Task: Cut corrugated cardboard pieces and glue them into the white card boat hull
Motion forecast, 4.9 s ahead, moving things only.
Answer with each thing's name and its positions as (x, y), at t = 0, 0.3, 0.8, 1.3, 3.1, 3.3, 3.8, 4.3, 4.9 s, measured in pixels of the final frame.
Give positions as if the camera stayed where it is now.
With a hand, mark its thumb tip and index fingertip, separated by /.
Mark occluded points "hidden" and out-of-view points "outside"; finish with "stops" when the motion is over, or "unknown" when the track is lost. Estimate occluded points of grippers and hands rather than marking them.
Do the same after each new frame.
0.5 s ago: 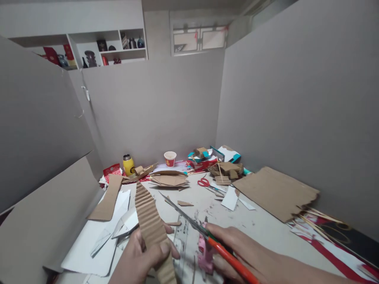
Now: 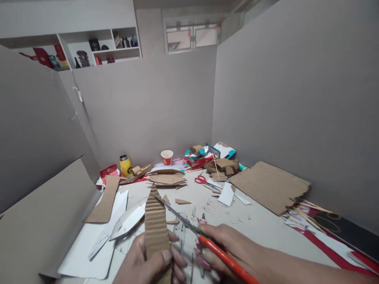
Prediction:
leaf-shaped corrugated cardboard piece: (144, 228) (142, 226) (128, 213) (115, 221) (134, 225) (136, 227) (136, 227) (122, 224) (125, 226)
large scissors with orange and green handles: (203, 237) (204, 230) (199, 237) (210, 239) (205, 250) (205, 252) (205, 250) (210, 252) (208, 253)
right hand: (198, 253)/(205, 259) (197, 249)/(209, 258) (196, 256)/(204, 261) (212, 260)/(202, 241) (213, 273)/(209, 268) (212, 277)/(212, 278) (206, 270)/(211, 281) (217, 276)/(215, 276) (212, 279)/outside

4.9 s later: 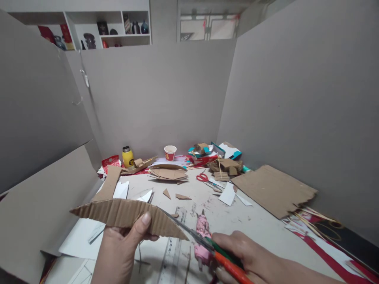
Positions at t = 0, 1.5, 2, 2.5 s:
leaf-shaped corrugated cardboard piece: (129, 215) (118, 210) (136, 232) (174, 246)
large scissors with orange and green handles: (210, 248) (210, 226) (201, 203) (192, 180)
left hand: (149, 213)/(149, 213) (135, 204)/(130, 190) (147, 228)/(138, 214) (162, 212)/(160, 201)
right hand: (213, 272)/(216, 277) (211, 252)/(207, 256) unknown

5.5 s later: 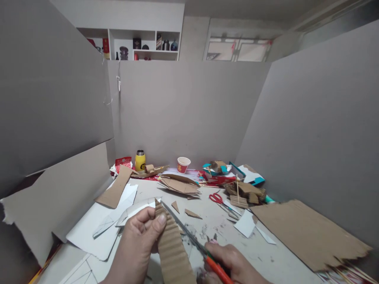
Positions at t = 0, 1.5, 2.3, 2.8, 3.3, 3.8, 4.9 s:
leaf-shaped corrugated cardboard piece: (173, 251) (156, 206) (154, 234) (154, 241) (154, 245) (156, 251) (150, 265)
white card boat hull: (139, 210) (135, 208) (157, 239) (157, 245) (157, 249) (157, 248) (152, 265)
left hand: (166, 211)/(166, 219) (141, 200)/(138, 198) (148, 229)/(150, 234) (146, 236)/(151, 241) (147, 238)/(150, 246) (150, 241)/(148, 250) (152, 244)/(153, 253)

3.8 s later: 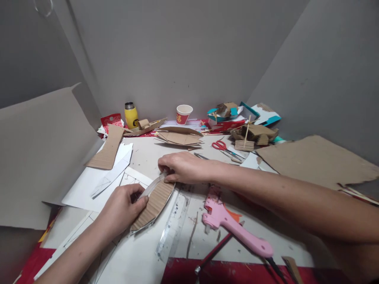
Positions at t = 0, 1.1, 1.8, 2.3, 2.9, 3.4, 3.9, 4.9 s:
leaf-shaped corrugated cardboard piece: (155, 204) (149, 218) (150, 208) (151, 207) (159, 200) (159, 213) (156, 225) (150, 218)
white card boat hull: (154, 203) (151, 220) (151, 210) (151, 208) (158, 202) (161, 215) (160, 226) (152, 222)
left hand: (147, 197)/(146, 204) (149, 199)/(152, 206) (148, 200)/(150, 209) (138, 218)/(143, 223) (143, 215)/(144, 208) (159, 199)/(153, 185) (167, 194)/(172, 193) (154, 179)/(175, 193)
right hand: (166, 179)/(163, 173) (157, 216)/(144, 225) (152, 222)/(141, 229) (153, 221)/(141, 231) (177, 170)/(171, 166) (177, 183)/(169, 179) (173, 190)/(167, 191) (167, 184)/(162, 179)

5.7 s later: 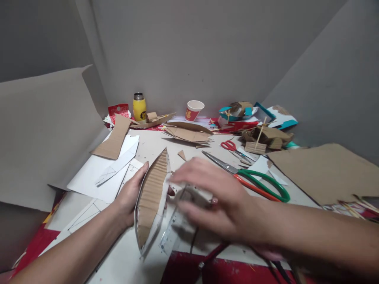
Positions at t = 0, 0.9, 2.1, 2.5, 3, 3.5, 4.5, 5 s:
leaf-shaped corrugated cardboard piece: (150, 199) (152, 193) (137, 188) (138, 187) (141, 187) (151, 179) (167, 164) (171, 167)
white card boat hull: (152, 202) (154, 199) (140, 191) (141, 189) (144, 190) (140, 166) (167, 165) (171, 166)
left hand: (151, 165)/(169, 174) (148, 164)/(163, 172) (132, 159)/(149, 166) (132, 159)/(149, 166) (130, 156)/(144, 159) (123, 150)/(127, 143) (160, 174)/(152, 158) (153, 163)/(152, 159)
right hand: (178, 202)/(167, 185) (149, 229)/(148, 231) (146, 249)/(135, 229) (147, 237)/(144, 233) (164, 170)/(160, 158) (154, 199)/(147, 168) (202, 166)/(189, 159) (200, 164)/(191, 160)

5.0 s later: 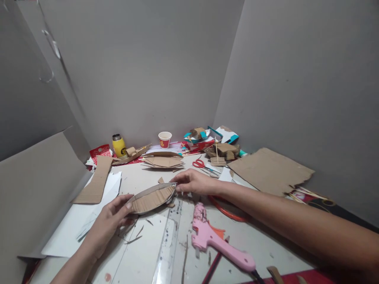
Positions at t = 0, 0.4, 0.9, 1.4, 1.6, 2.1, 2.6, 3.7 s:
leaf-shaped corrugated cardboard piece: (152, 200) (153, 217) (148, 230) (154, 233) (154, 235) (154, 237) (155, 232) (159, 225)
large scissors with orange and green handles: (220, 202) (220, 202) (220, 202) (220, 202) (220, 202) (220, 202) (211, 188) (201, 213)
white card boat hull: (152, 199) (153, 216) (150, 231) (156, 234) (155, 235) (156, 237) (156, 233) (160, 225)
left hand: (134, 201)/(135, 196) (145, 209)/(144, 207) (164, 194)/(159, 204) (162, 192)/(163, 204) (161, 193)/(162, 205) (162, 194)/(162, 206) (161, 190)/(164, 194) (156, 192)/(151, 181)
right hand: (176, 191)/(169, 188) (170, 192)/(165, 187) (163, 188)/(160, 185) (166, 196)/(165, 197) (166, 196)/(164, 198) (165, 197)/(165, 200) (227, 200)/(227, 199) (201, 226)/(206, 234)

